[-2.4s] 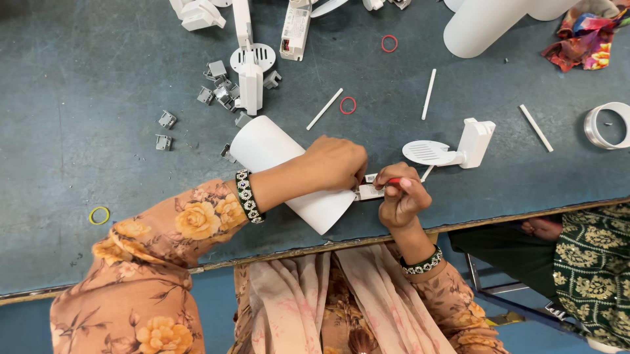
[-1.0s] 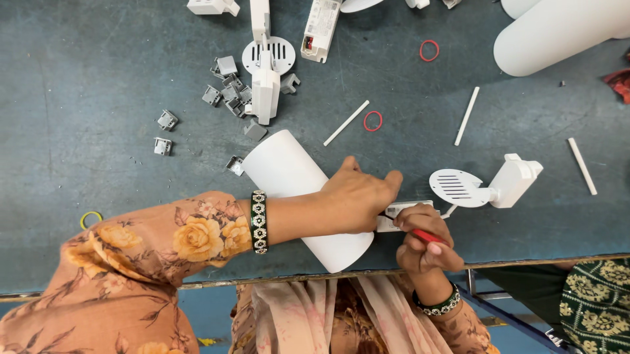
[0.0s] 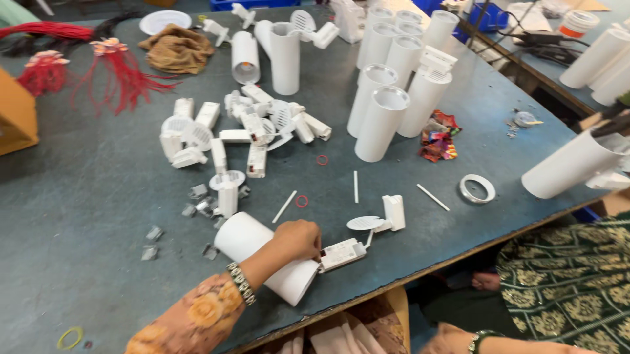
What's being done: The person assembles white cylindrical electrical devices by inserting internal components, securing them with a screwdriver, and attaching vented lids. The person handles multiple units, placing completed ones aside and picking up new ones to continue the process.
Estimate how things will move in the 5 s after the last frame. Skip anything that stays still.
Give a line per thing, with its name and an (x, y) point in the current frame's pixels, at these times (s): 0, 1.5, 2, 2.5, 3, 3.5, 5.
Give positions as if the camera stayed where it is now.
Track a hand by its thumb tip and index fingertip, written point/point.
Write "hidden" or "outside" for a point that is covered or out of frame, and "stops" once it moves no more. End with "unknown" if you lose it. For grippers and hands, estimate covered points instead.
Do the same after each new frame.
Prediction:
white cylindrical lamp housing: (266, 258) (257, 254) (254, 251) (263, 252) (259, 252) (267, 257) (342, 257)
white vented lid with track adapter: (379, 217) (379, 217) (379, 217) (379, 217) (404, 252) (369, 299) (403, 264)
white rectangular LED driver: (342, 255) (334, 252) (323, 258) (330, 263) (331, 256) (322, 258) (341, 249)
small red-handled screwdriver: hidden hidden (309, 197) (297, 186) stops
left hand: (315, 261)/(315, 254) (320, 257)/(306, 251) (284, 277)/(306, 253) (282, 304)/(311, 257) (291, 299)/(303, 241) (313, 292)/(303, 224) (356, 285)/(338, 223)
right hand: (461, 246)/(470, 242) (324, 266)/(326, 253) (303, 221)/(300, 197) (333, 271)/(327, 247) (331, 270)/(325, 238) (317, 280)/(322, 242) (307, 263)/(301, 236)

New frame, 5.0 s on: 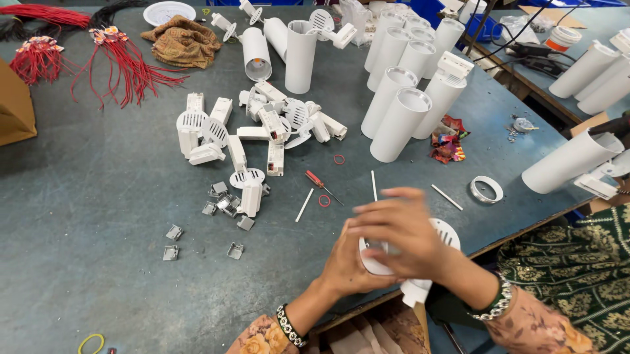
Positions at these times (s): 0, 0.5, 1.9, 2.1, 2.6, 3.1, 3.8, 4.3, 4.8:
white cylindrical lamp housing: (379, 254) (355, 236) (351, 244) (351, 240) (347, 235) (355, 240) (356, 240) (346, 250) (342, 257)
white vented lid with track adapter: (431, 261) (394, 239) (393, 229) (378, 249) (356, 248) (398, 228) (392, 228) (384, 231) (382, 236)
white rectangular LED driver: (382, 246) (358, 237) (348, 233) (347, 231) (349, 230) (351, 230) (352, 232) hidden hidden
left hand: (394, 281)/(375, 220) (373, 263)/(342, 202) (372, 267)/(341, 206) (369, 265)/(340, 205) (363, 255)/(342, 209) (376, 268)/(344, 204) (377, 270)/(344, 205) (350, 223)/(351, 199) (381, 205)/(366, 212)
right hand: (361, 259)/(355, 232) (399, 274)/(409, 241) (389, 264)/(390, 235) (368, 280)/(367, 267) (347, 271)/(337, 246) (417, 257)/(420, 237) (414, 249)/(409, 241) (438, 268)/(386, 257) (380, 269)/(393, 258)

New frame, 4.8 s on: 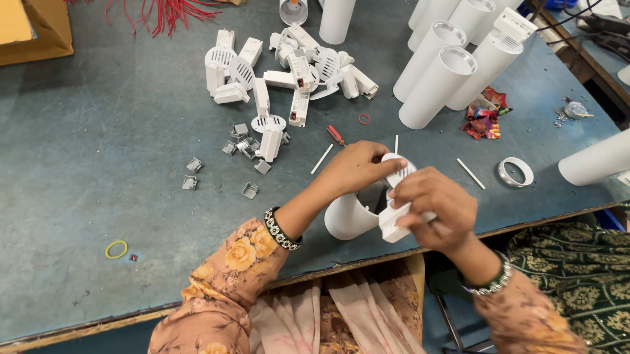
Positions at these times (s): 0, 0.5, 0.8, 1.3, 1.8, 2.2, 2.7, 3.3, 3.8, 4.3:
white cylindrical lamp housing: (354, 209) (358, 210) (361, 209) (364, 204) (368, 201) (366, 200) (368, 200) (368, 196) (367, 193) (367, 191)
white vented lid with track adapter: (399, 197) (393, 173) (391, 163) (396, 158) (386, 161) (380, 161) (384, 167) (385, 171) (383, 177) (381, 170)
left hand: (403, 162)/(386, 170) (382, 142)/(390, 140) (373, 136)/(384, 134) (384, 195)/(363, 130) (381, 190)/(375, 143) (382, 192)/(363, 144) (381, 198)/(373, 148) (375, 208)/(368, 157) (373, 213)/(369, 175) (376, 219)/(359, 148)
right hand: (392, 217)/(408, 209) (402, 138)/(399, 173) (396, 106)/(397, 142) (381, 98)/(400, 124) (396, 87)/(388, 120) (390, 89)/(377, 112) (418, 187)/(406, 166) (378, 215)/(411, 176) (375, 214)/(403, 190) (375, 218)/(405, 166)

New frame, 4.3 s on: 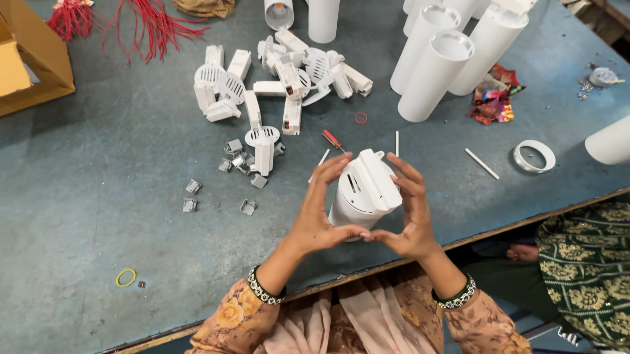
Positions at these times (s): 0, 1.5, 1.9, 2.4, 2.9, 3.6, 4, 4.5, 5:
white vented lid with track adapter: (369, 183) (367, 181) (369, 186) (367, 184) (365, 185) (361, 182) (363, 179) (366, 175) (369, 162)
left hand: (368, 236)/(344, 162) (375, 231)/(360, 160) stops
right hand: (368, 234)/(395, 176) (366, 211)/(359, 153) (367, 206)/(361, 158) (366, 199)/(357, 159) (363, 193)/(359, 155) (371, 190)/(358, 155) (370, 190)/(361, 149) (367, 191)/(360, 142) (383, 180)/(366, 129)

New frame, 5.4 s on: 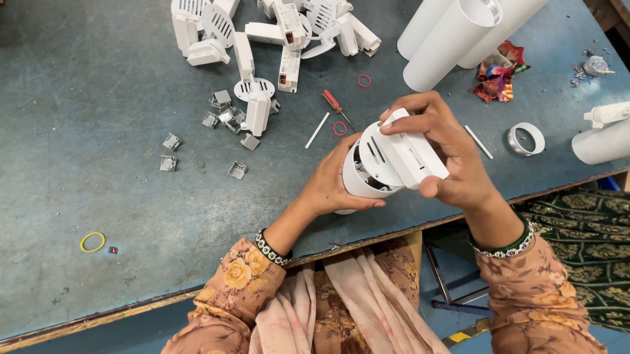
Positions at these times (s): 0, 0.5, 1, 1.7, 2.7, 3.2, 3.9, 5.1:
white cylindrical lamp housing: (368, 175) (369, 178) (369, 176) (371, 175) (385, 189) (393, 194) (383, 186) (377, 202)
white vented lid with track adapter: (401, 153) (396, 154) (396, 147) (411, 127) (444, 157) (458, 152) (432, 163) (409, 187)
white rectangular LED driver: hidden hidden hidden (369, 162) (392, 199) (394, 201) hidden hidden
left hand: (380, 206)/(367, 134) (381, 205)/(368, 135) (381, 205)/(367, 133) (368, 206)/(370, 132) (411, 213)/(362, 167) (395, 220)/(392, 189) (399, 218)/(390, 175) (391, 230)/(381, 145)
right hand: (428, 192)/(388, 131) (453, 157)/(376, 130) (424, 166)/(385, 121) (434, 151)/(410, 111) (419, 186)/(436, 156) (457, 189)/(453, 153) (424, 202)/(426, 160) (446, 216)/(393, 169)

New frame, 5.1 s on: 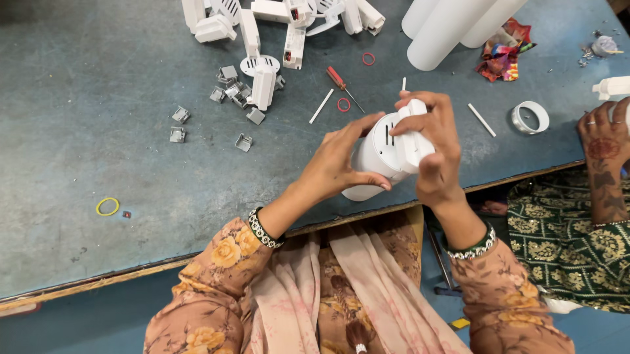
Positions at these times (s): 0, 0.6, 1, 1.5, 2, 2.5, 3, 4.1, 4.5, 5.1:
white cylindrical lamp housing: (375, 167) (397, 156) (411, 146) (424, 157) (522, 108) (622, 24) (587, 28) (581, 36) stops
white vented lid with track adapter: (404, 141) (436, 121) (449, 116) (446, 126) (610, 89) outside outside outside stops
white cylindrical lamp housing with silver rim: (448, 29) (448, 29) (448, 29) (448, 29) (448, 29) (448, 29) (448, 29) (456, 54) (425, 132) (400, 136)
left hand: (389, 193)/(379, 113) (382, 183)/(382, 138) (381, 189)/(381, 138) (373, 180)/(372, 135) (366, 182)/(359, 153) (356, 199)/(352, 187) (351, 207)/(345, 197) (383, 203)/(377, 193) (383, 210)/(377, 202) (379, 207)/(372, 200)
right hand: (436, 159)/(390, 130) (383, 183)/(414, 144) (376, 196)/(415, 143) (369, 179)/(411, 138) (449, 138)/(513, 116) (593, 22)/outside (561, 31)/(621, 20) (422, 73)/(473, 42) (414, 160)/(438, 113) (371, 173)/(386, 151)

